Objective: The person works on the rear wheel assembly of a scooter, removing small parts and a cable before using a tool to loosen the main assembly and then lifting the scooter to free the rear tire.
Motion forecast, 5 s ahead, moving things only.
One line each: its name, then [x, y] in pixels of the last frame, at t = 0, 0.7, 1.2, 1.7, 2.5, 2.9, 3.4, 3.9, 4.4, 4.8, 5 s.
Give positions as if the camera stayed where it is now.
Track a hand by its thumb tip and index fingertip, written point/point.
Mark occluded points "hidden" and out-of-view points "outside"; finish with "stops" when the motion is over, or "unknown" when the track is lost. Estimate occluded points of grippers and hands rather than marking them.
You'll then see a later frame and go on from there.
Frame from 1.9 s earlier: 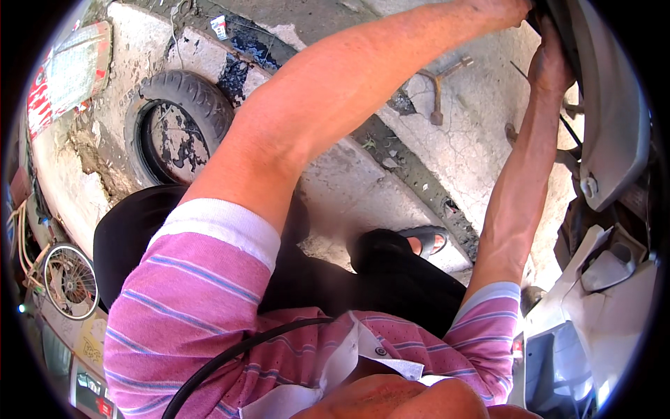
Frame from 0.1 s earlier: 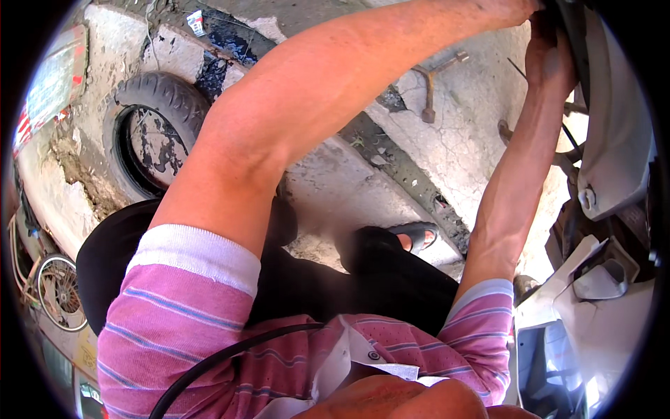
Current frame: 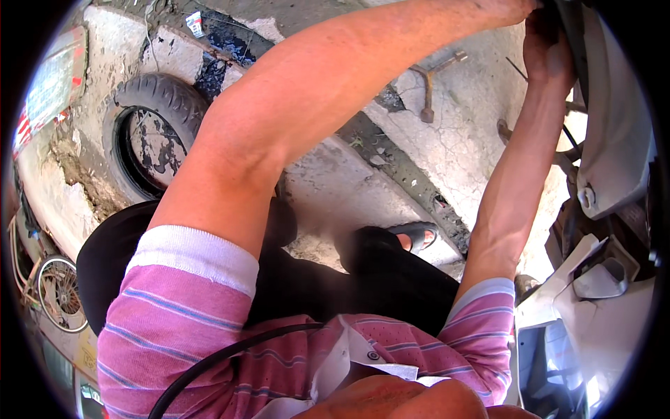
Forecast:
left hand: outside outside outside outside outside outside outside outside outside/[415, 1] [504, 2]/outside [538, 3]/[537, 2]
right hand: [578, 29]/[574, 10] [562, 20]/outside [570, 22]/outside [566, 15]/outside [569, 29]/[571, 20] [560, 20]/[563, 15] [562, 21]/[566, 17] [554, 15]/[568, 19] [548, 14]/[558, 15] [554, 20]/[559, 17] [550, 16]/[548, 5]

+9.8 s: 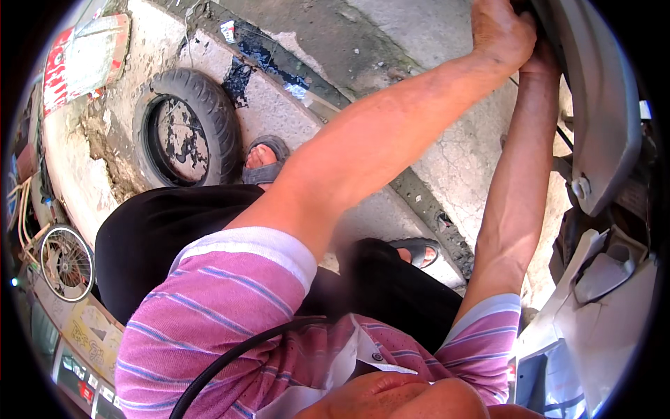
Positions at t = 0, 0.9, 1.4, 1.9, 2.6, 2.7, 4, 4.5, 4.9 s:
left hand: [526, 8]/outside [525, 5]/outside [526, 5]/outside [530, 7]/[526, 3] [523, 3]/[520, 2] [524, 3]/[520, 2] [439, 22]/[440, 19] outside outside

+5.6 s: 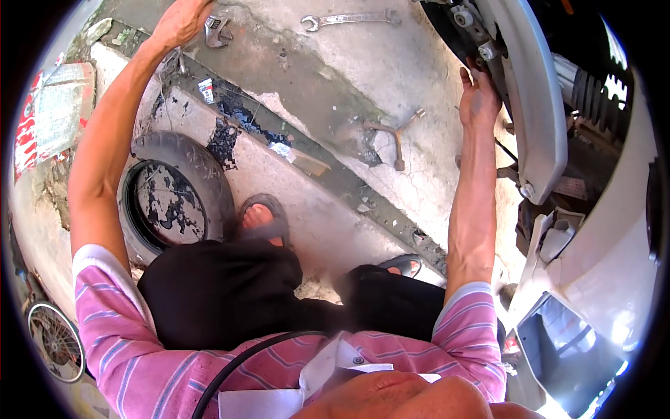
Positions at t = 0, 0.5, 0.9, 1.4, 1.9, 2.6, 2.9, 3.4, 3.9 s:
long silver T-handle socket wrench: [207, 13] [253, 87] [262, 79] [296, 79] [398, 82] [404, 80] [414, 101] [412, 97] [352, 107]
left hand: [206, 7]/outside [240, 51]/[267, 70] [180, 64]/[263, 67] [276, 119]/[299, 92] [344, 106]/[373, 87] [347, 94]/[377, 89] [376, 130]/[397, 125] [372, 132]/[376, 120] [330, 131]/[340, 132]

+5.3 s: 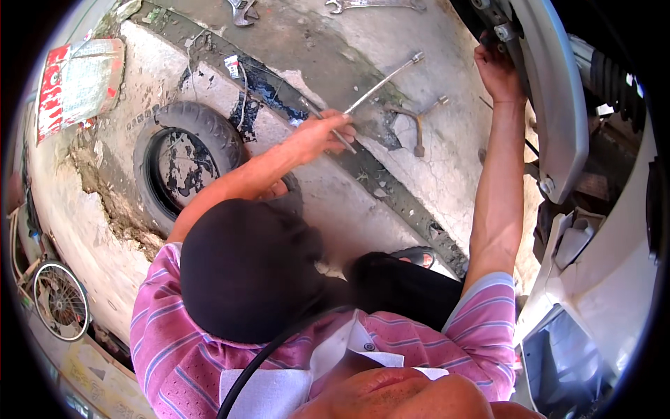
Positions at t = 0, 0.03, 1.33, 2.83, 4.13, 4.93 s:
rusty Y-shaped socket wrench: [418, 116] [418, 116] [409, 112] [357, 103] [356, 103] [459, 66]
long silver T-handle socket wrench: [375, 88] [375, 88] [345, 64] [346, 47] stops
left hand: [345, 116]/[351, 122] [346, 117]/[350, 123] [337, 72]/[334, 68] [352, 92]/[375, 91] [354, 93]/[369, 96] [461, 58]/[470, 71]
right hand: [519, 46]/[506, 33] [518, 45]/[506, 34] [403, 124]/[405, 107] [391, 93]/[383, 87] [510, 49]/[517, 40] [504, 57]/[506, 45]

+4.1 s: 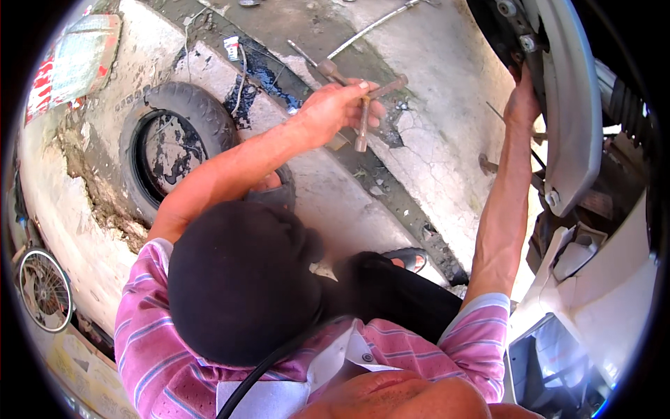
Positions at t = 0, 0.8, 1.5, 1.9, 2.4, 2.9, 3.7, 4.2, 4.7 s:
rusty Y-shaped socket wrench: [366, 96] [476, 69] [488, 67] [481, 60] [483, 62] [488, 57] [469, 61] [392, 76] [375, 83]
left hand: [364, 85]/[377, 90] [479, 63]/[486, 77] [491, 59]/[499, 72] [484, 71]/[479, 66] [488, 55]/[497, 64] [484, 46]/[498, 54] [468, 69]/[465, 65] [403, 83]/[401, 83] [381, 88]/[378, 85]
right hand: [525, 59]/[533, 52] [517, 67]/[520, 55] [512, 65]/[514, 53] [511, 66]/[513, 54] [511, 65]/[516, 56] [512, 66]/[516, 58] [511, 66]/[519, 50] [540, 69]/[530, 55] [542, 66]/[533, 66]

